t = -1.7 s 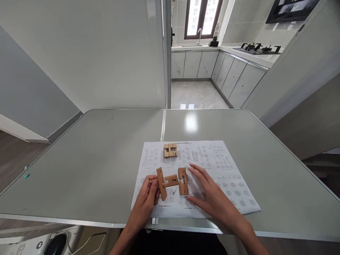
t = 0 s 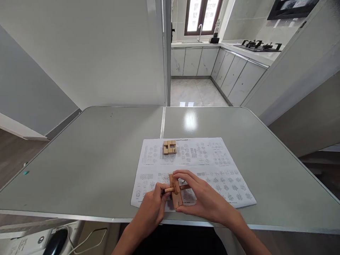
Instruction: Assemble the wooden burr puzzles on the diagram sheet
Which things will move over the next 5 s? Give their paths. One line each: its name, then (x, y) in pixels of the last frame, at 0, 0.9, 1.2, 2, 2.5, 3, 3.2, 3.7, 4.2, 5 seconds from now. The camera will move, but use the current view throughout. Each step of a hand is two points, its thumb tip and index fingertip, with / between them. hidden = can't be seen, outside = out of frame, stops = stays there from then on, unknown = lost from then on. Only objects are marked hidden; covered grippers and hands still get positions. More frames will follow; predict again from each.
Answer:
dark wooden cross puzzle: (176, 190) (198, 169) (209, 145) stops
dark slotted wooden piece: (176, 194) (198, 172) (209, 146) stops
light notched wooden piece: (166, 147) (166, 147) (166, 147) (166, 147) (161, 148) (162, 145) (161, 143) (163, 145) (166, 148) (167, 151)
light notched wooden piece: (174, 147) (174, 147) (174, 147) (174, 147) (175, 150) (176, 142) (174, 143) (172, 143) (172, 146) (166, 150)
left hand: (168, 192)/(170, 193) (156, 190)/(159, 184) (155, 175)/(156, 173) (167, 157)/(165, 140) (163, 154)/(161, 138) (165, 151)/(159, 137) (164, 149)/(158, 137) (166, 152)/(160, 138) (169, 157)/(165, 141) (169, 159)/(166, 143)
right hand: (179, 209)/(171, 179) (200, 183)/(198, 160) (210, 150)/(211, 141) (177, 158)/(174, 142) (170, 157)/(173, 145) (171, 150)/(176, 134) (173, 149)/(170, 140) (176, 142)/(170, 145) (171, 148)/(169, 146) (171, 151)/(172, 148)

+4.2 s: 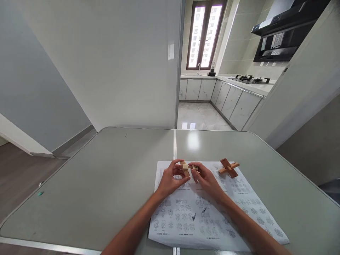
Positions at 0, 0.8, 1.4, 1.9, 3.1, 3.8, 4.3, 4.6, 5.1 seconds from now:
light notched wooden piece: (191, 167) (185, 171) (185, 171) (186, 173) (185, 173) (186, 172) (186, 173) (185, 172) (191, 167)
left hand: (191, 179)/(184, 162) (191, 181)/(186, 163) (190, 180)/(186, 162) (192, 181)/(187, 163) (191, 181)/(187, 163) (190, 181)/(187, 163) (190, 182)/(187, 164) (190, 182)/(186, 163) (186, 172)/(189, 171)
right hand: (193, 170)/(188, 167) (192, 172)/(191, 169) (193, 173)/(192, 171) (193, 172)/(192, 172) (194, 175)/(192, 173) (193, 171)/(190, 171) (192, 172)/(191, 173) stops

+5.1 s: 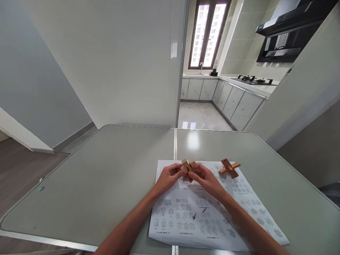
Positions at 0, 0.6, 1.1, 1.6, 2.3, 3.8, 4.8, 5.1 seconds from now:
light notched wooden piece: (187, 168) (189, 173) (190, 175) (190, 175) (189, 176) (190, 176) (187, 177) (187, 176)
light notched wooden piece: (191, 166) (193, 173) (193, 174) (193, 175) (192, 175) (193, 177) stops
left hand: (187, 171)/(190, 170) (188, 170)/(189, 174) (189, 173)/(190, 176) (189, 173)/(191, 177) (188, 173)/(190, 175) (188, 173)/(190, 178) (191, 177)/(186, 179) (190, 177)/(187, 178)
right hand: (191, 173)/(189, 173) (187, 180)/(189, 165) (187, 181)/(189, 166) (187, 182)/(189, 167) (187, 182)/(189, 167) (187, 183)/(188, 166) stops

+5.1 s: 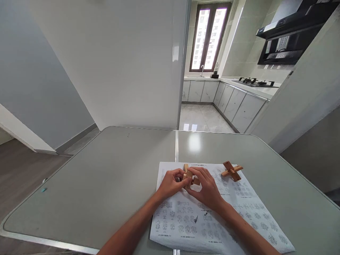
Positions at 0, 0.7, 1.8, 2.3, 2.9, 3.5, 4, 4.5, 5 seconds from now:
light notched wooden piece: (194, 180) (195, 179) (188, 174) (188, 173) (189, 174) (188, 174) (188, 173) (178, 164) (176, 168)
left hand: (192, 179)/(189, 180) (191, 177)/(194, 177) (187, 170)/(188, 171) (189, 173)/(191, 173) (191, 175)/(191, 177) (191, 177)/(191, 178) (191, 175)/(191, 176) (181, 165)/(180, 167) (173, 165)/(173, 169)

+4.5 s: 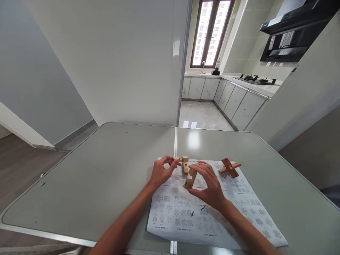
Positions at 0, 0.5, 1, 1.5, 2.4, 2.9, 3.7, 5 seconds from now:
light notched wooden piece: (190, 178) (190, 171) (188, 174) (188, 174) (190, 172) (189, 170) (187, 166) (176, 158)
light notched wooden piece: (176, 161) (174, 165) (173, 165) (171, 165) (168, 165) (168, 165) (168, 165) (191, 158)
light notched wooden piece: (185, 165) (185, 165) (185, 165) (182, 167) (188, 171) (189, 173) (188, 169) (177, 159)
left hand: (179, 161)/(178, 164) (172, 161)/(171, 166) (171, 162)/(169, 162) (184, 177)/(185, 163) (192, 182)/(187, 168) (192, 183)/(186, 167) (192, 178)/(186, 161) (182, 166)/(176, 153)
right hand: (187, 183)/(191, 168) (187, 177)/(188, 165) (185, 181)/(185, 169) (186, 183)/(184, 169) (184, 178)/(190, 168) (186, 175)/(189, 168) (194, 166)/(190, 164) (196, 160)/(191, 165)

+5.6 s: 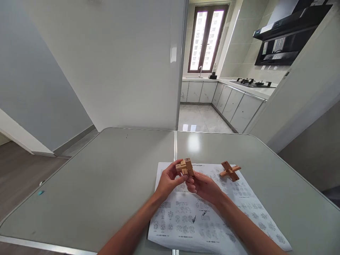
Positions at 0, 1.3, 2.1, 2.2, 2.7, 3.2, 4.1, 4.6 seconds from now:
light notched wooden piece: (182, 167) (184, 168) (185, 172) (186, 172) (187, 173) (188, 175) (208, 162) (211, 161)
light notched wooden piece: (189, 168) (187, 169) (187, 172) (187, 172) (188, 174) (189, 175) (208, 162) (211, 161)
light notched wooden piece: (184, 169) (186, 170) (186, 172) (186, 172) (188, 174) (189, 175) (208, 162) (211, 161)
left hand: (188, 177)/(184, 160) (189, 180)/(184, 161) (188, 181)/(186, 162) (188, 180)/(186, 162) (190, 183)/(187, 164) (189, 184)/(189, 165) (179, 169)/(179, 164) (180, 169)/(179, 166)
right hand: (193, 172)/(191, 180) (190, 169)/(185, 173) (189, 171)/(184, 175) (190, 170)/(183, 174) (192, 168)/(193, 176) (193, 168)/(191, 177) (206, 160)/(206, 164) (210, 164)/(208, 168)

